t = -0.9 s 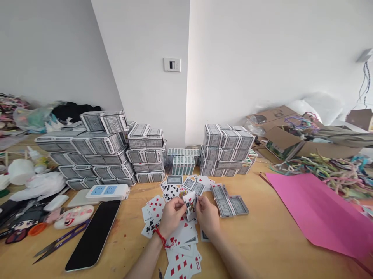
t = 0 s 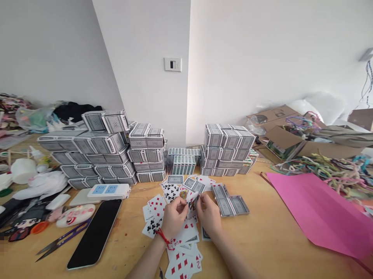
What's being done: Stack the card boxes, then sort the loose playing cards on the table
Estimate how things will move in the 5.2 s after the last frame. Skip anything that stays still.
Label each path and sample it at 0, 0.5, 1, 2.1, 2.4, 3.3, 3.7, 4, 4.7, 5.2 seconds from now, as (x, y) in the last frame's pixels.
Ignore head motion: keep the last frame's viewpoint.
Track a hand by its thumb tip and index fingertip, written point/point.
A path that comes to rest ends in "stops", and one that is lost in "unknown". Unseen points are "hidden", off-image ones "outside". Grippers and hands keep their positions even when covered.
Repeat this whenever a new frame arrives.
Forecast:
joker playing card: (192, 205) (194, 205) (193, 203) (190, 199) (189, 198) (189, 199) (189, 200) (192, 202) (194, 204) (194, 204)
left hand: (188, 206)/(186, 210) (189, 211)/(193, 210) (188, 209)/(191, 209) (185, 203)/(184, 206) (184, 202)/(184, 205) (184, 201)/(183, 203) (185, 202)/(185, 201) (189, 206)/(189, 207) (190, 208)/(192, 208) (191, 209)/(193, 209)

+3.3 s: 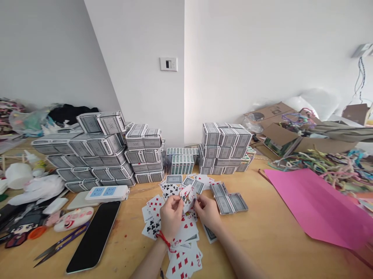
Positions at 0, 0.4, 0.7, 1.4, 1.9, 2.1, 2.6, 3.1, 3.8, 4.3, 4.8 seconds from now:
joker playing card: (188, 198) (188, 199) (192, 201) (193, 203) (194, 203) (195, 203) (195, 204) (194, 202) (193, 201) (192, 200) (190, 196)
left hand: (183, 200)/(182, 203) (184, 202)/(184, 200) (188, 206)/(189, 206) (190, 207)/(192, 208) (190, 208)/(192, 208) (191, 208)/(194, 209) (191, 209)/(194, 208) (189, 208)/(192, 208) (189, 206)/(191, 206) (187, 206)/(189, 203) (187, 203)/(187, 203)
right hand: (196, 201)/(194, 203) (196, 201)/(194, 204) (198, 200)/(197, 199) (199, 199)/(196, 198) (199, 200)/(198, 201) (199, 199)/(198, 198) (201, 199)/(200, 202) (200, 199)/(197, 196) stops

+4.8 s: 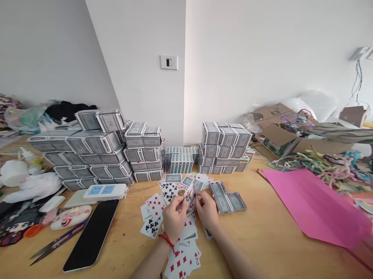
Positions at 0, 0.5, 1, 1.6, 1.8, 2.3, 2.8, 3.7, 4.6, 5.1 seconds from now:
joker playing card: (189, 195) (191, 197) (193, 200) (196, 202) (196, 202) (193, 199) (192, 199) (187, 199) (181, 206) (179, 209)
left hand: (186, 202)/(186, 202) (187, 203)/(188, 203) (188, 205)/(191, 205) (190, 209)/(195, 207) (190, 208)/(195, 206) (187, 205)/(190, 203) (187, 204)/(189, 202) (181, 197)/(179, 199) (189, 204)/(184, 195) (188, 200)/(185, 205)
right hand: (197, 198)/(194, 197) (198, 198)/(195, 195) (198, 198)/(196, 200) (201, 198)/(200, 203) (201, 198)/(200, 203) (198, 198)/(195, 198) (196, 198)/(195, 200) (194, 198)/(190, 207) (183, 209)/(181, 220) (184, 211)/(183, 223)

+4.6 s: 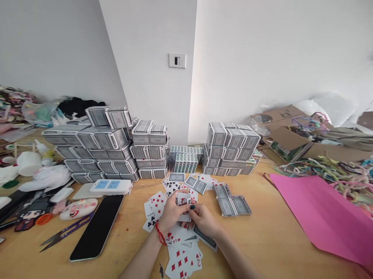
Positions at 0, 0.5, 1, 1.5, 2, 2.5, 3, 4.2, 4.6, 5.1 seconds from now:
joker playing card: (184, 206) (182, 208) (182, 207) (190, 197) (190, 197) (188, 199) (189, 202) (190, 208) (194, 209) (187, 211)
left hand: (193, 204)/(188, 195) (191, 201)/(188, 205) (190, 199)/(188, 203) (184, 194)/(185, 188) (185, 196)/(184, 191) (182, 195)/(182, 188) (185, 197)/(185, 191) (184, 202)/(184, 202) (184, 204)/(187, 203) (183, 201)/(187, 202)
right hand: (186, 209)/(184, 220) (187, 211)/(186, 223) (186, 211)/(186, 222) (192, 199)/(191, 202) (192, 200)/(193, 205) (192, 201)/(191, 209) (199, 196)/(196, 196) (195, 201)/(196, 200) (195, 203)/(196, 201) (196, 196)/(193, 200)

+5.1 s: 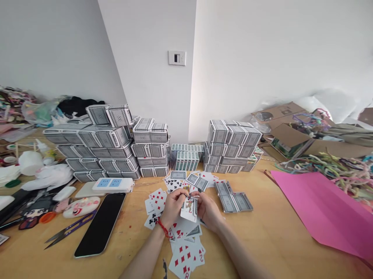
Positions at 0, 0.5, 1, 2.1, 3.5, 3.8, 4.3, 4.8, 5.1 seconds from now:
joker playing card: (189, 208) (188, 208) (187, 206) (190, 202) (192, 203) (191, 201) (190, 192) (195, 200) (195, 200)
left hand: (185, 198)/(188, 199) (186, 198)/(191, 196) (191, 195)/(188, 199) (189, 196)/(192, 196) (188, 195)/(189, 199) (189, 192)/(189, 197) (187, 192)/(186, 193) (194, 200)/(191, 200) (194, 199)/(190, 201)
right hand: (198, 193)/(194, 197) (195, 198)/(195, 202) (192, 200)/(191, 201) (197, 200)/(192, 198) (196, 198)/(194, 200) (195, 195)/(194, 199) (200, 192)/(198, 193) (203, 191)/(203, 199) (203, 191)/(202, 199)

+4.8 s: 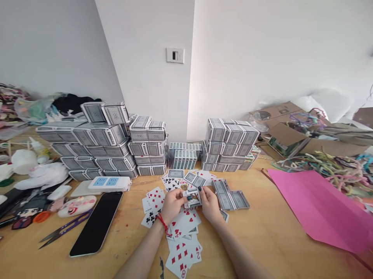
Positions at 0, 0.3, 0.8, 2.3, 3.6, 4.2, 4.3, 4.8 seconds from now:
joker playing card: (192, 198) (192, 199) (191, 201) (189, 193) (190, 192) (189, 193) (189, 193) (190, 189)
left hand: (191, 198)/(188, 199) (191, 198)/(188, 199) (190, 196)/(187, 201) (186, 192)/(184, 196) (185, 193)/(184, 206) (183, 193)/(184, 200) (184, 193)/(184, 202) (190, 196)/(189, 207)
right hand: (200, 189)/(200, 198) (200, 190)/(199, 198) (195, 192)/(198, 202) (197, 192)/(195, 193) (195, 193)/(195, 195) (190, 196)/(192, 198) (192, 195)/(193, 196) (194, 194)/(193, 196)

